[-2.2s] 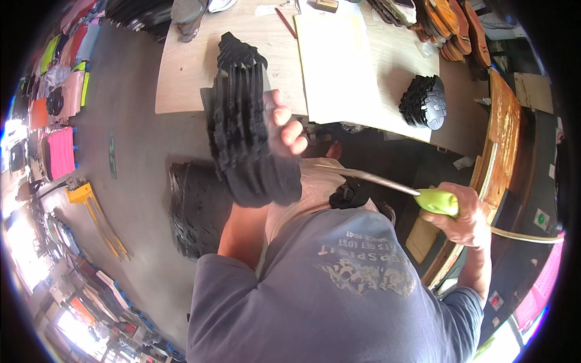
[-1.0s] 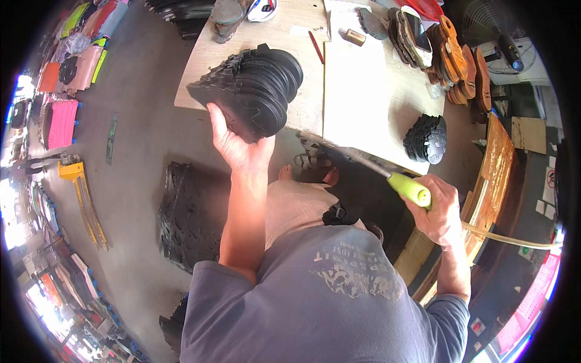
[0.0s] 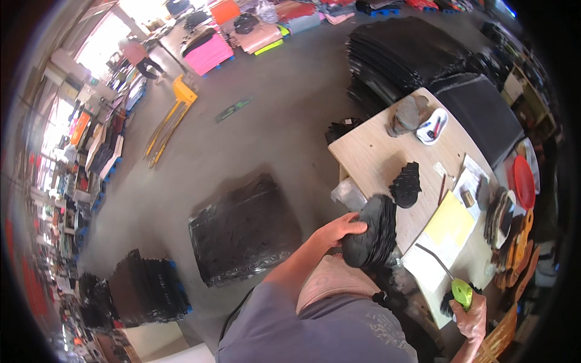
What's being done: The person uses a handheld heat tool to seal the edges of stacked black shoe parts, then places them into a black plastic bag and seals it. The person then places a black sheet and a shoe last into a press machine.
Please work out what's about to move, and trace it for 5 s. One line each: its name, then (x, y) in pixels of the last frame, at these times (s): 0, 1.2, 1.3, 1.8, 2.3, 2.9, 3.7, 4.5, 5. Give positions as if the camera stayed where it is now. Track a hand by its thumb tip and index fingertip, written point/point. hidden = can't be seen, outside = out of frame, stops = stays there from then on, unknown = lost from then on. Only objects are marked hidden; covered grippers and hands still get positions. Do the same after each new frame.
stack of black rubber sole pieces: (370, 232) (391, 196) (393, 191) (386, 196) (371, 213) (365, 254) (367, 254) (382, 199) (400, 193)
green air gun with long metal nozzle: (461, 292) (441, 300) (433, 307) (440, 306) (446, 304) (461, 293) (449, 294) (441, 305) (423, 305)
left hand: (365, 225)/(378, 222) (365, 179)/(385, 171) (366, 175)/(384, 168) (366, 181)/(387, 173) (350, 192)/(387, 186) (354, 261)/(376, 241) (359, 258)/(376, 242) (353, 180)/(390, 179) (375, 177)/(391, 173)
right hand: (453, 302)/(457, 294) (434, 304)/(442, 300) (428, 308)/(437, 303) (430, 308)/(438, 304) (435, 307)/(441, 300) (452, 302)/(456, 287) (444, 303)/(450, 290) (429, 310)/(435, 301) (423, 309)/(431, 304)

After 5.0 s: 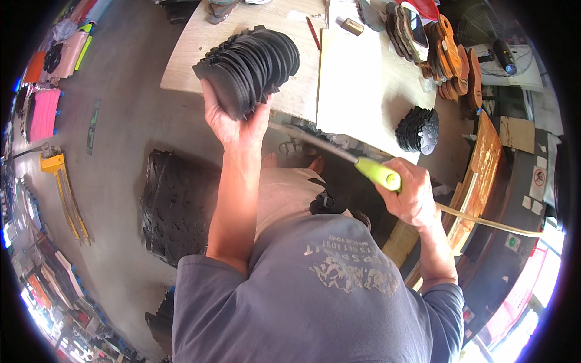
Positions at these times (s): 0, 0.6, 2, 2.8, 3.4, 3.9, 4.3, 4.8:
stack of black rubber sole pieces: (248, 71) (248, 70) (230, 74) (260, 98) (282, 125) (347, 154) (343, 151) (334, 138)
green air gun with long metal nozzle: (378, 173) (399, 160) (394, 160) (392, 158) (373, 178) (438, 181) stops
left hand: (202, 80)/(221, 59) (199, 83)/(220, 58) (194, 80)/(208, 61) (226, 95)/(246, 86) (258, 126)/(264, 104) (348, 148)/(345, 131) (339, 143)/(336, 133) (296, 114)/(273, 86)
right hand: (380, 178)/(387, 167) (389, 169)/(398, 160) (384, 165)/(393, 157) (389, 164)/(397, 153) (381, 185)/(385, 169) (355, 147)/(358, 118) (348, 168)/(355, 134) (340, 142)/(326, 115)

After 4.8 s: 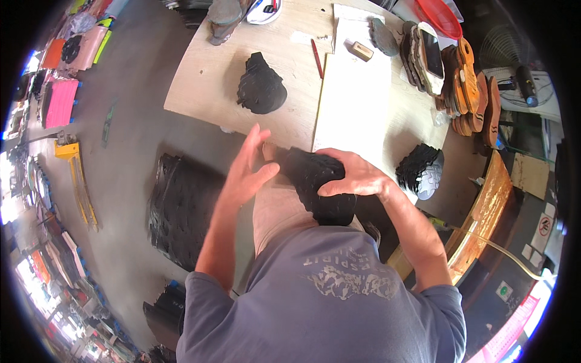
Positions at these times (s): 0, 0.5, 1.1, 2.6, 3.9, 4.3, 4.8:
stack of black rubber sole pieces: (320, 184) (244, 135) (228, 100) (225, 81) stops
left hand: (279, 163)/(263, 126) (226, 146)/(226, 94) (216, 114)/(219, 82) (252, 107)/(245, 104) (211, 68)/(198, 66) (394, 141)/(384, 134) (412, 163)/(403, 150)
right hand: (323, 192)/(317, 157) (232, 140)/(231, 114) (197, 68)/(216, 64) (279, 85)/(295, 86) (271, 96)/(292, 91) (433, 166)/(449, 165) (420, 173)/(427, 170)

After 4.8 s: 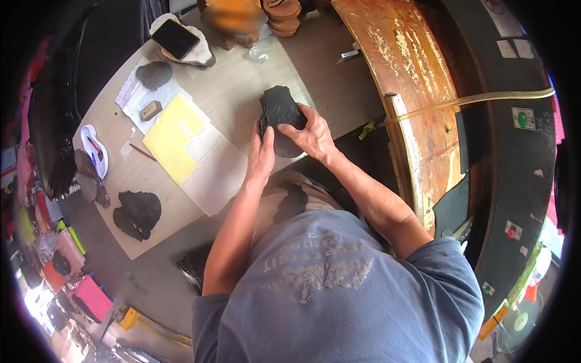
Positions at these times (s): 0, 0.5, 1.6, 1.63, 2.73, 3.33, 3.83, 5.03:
green air gun with long metal nozzle: (367, 130) (367, 130) (367, 130) (367, 130) (273, 185) (194, 223) (186, 237) (182, 251)
stack of black rubber sole pieces: (281, 115) (275, 119) (249, 174) (243, 175) (171, 279) (177, 299) (201, 308) (206, 308)
left hand: (268, 127)/(261, 119) (256, 139)/(257, 131) (224, 188)/(237, 159) (219, 192)/(232, 161) (175, 290)/(167, 276) (184, 306)/(174, 294) (207, 315)/(196, 303) (211, 315)/(197, 302)
right hand: (281, 127)/(298, 106) (274, 132)/(288, 101) (272, 163)/(268, 123) (282, 152)/(279, 118) (294, 198)/(289, 190) (214, 222)/(212, 207) (199, 225)/(196, 211) (199, 241)/(199, 219)

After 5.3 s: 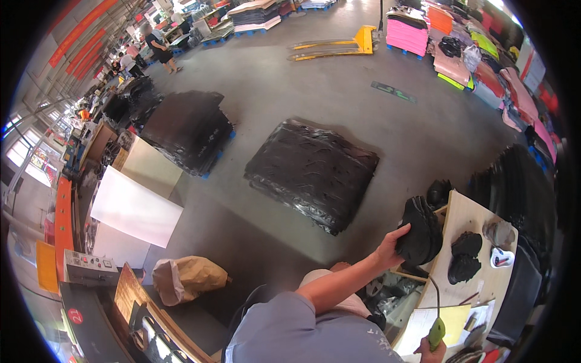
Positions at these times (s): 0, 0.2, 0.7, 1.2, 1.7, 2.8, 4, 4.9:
green air gun with long metal nozzle: (437, 333) (434, 334) (441, 340) (439, 345) (451, 355) (455, 328) (437, 338) (439, 340)
stack of black rubber sole pieces: (420, 231) (430, 230) (438, 237) (446, 237) (426, 258) (392, 283) (424, 246) (427, 248)
left hand: (407, 225)/(422, 228) (419, 223)/(434, 223) (427, 226)/(440, 228) (436, 219)/(450, 221) (417, 239)/(429, 239) (386, 289)/(407, 276) (419, 238)/(429, 241) (419, 239)/(431, 241)
right hand: (422, 341)/(423, 338) (422, 341)/(425, 336) (426, 345)/(426, 345) (419, 352)/(426, 345) (431, 361)/(439, 352) (445, 344)/(447, 337) (423, 346)/(421, 344) (425, 343)/(424, 346)

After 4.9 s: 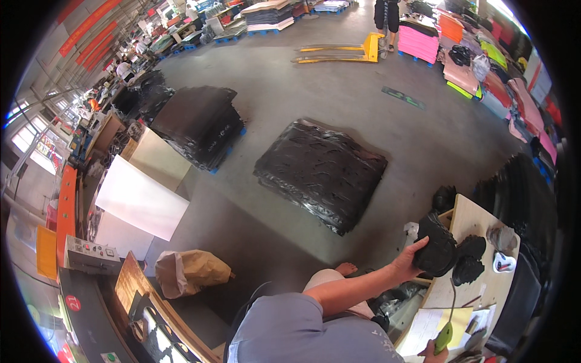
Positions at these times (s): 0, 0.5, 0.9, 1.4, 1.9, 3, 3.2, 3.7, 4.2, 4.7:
green air gun with long metal nozzle: (443, 338) (417, 339) (423, 353) outside outside outside outside outside hidden hidden
stack of black rubber sole pieces: (435, 246) (430, 230) (438, 255) (430, 280) (413, 298) (474, 264) (475, 253) (474, 250) (474, 250) (491, 253)
left hand: (427, 236)/(439, 239) (420, 216)/(433, 215) (432, 238)/(443, 239) (423, 264)/(433, 269) (409, 290)/(418, 284) (468, 252)/(465, 246) (467, 249)/(464, 247) (459, 243)/(450, 243) (471, 244)/(465, 241) (480, 274)/(477, 281)
right hand: (429, 341)/(427, 345) (402, 345)/(407, 343) (407, 356)/(413, 352) outside outside (480, 272)/(480, 260) (482, 261)/(481, 247) (481, 247)/(488, 239) (489, 243)/(485, 245) (455, 324)/(456, 327)

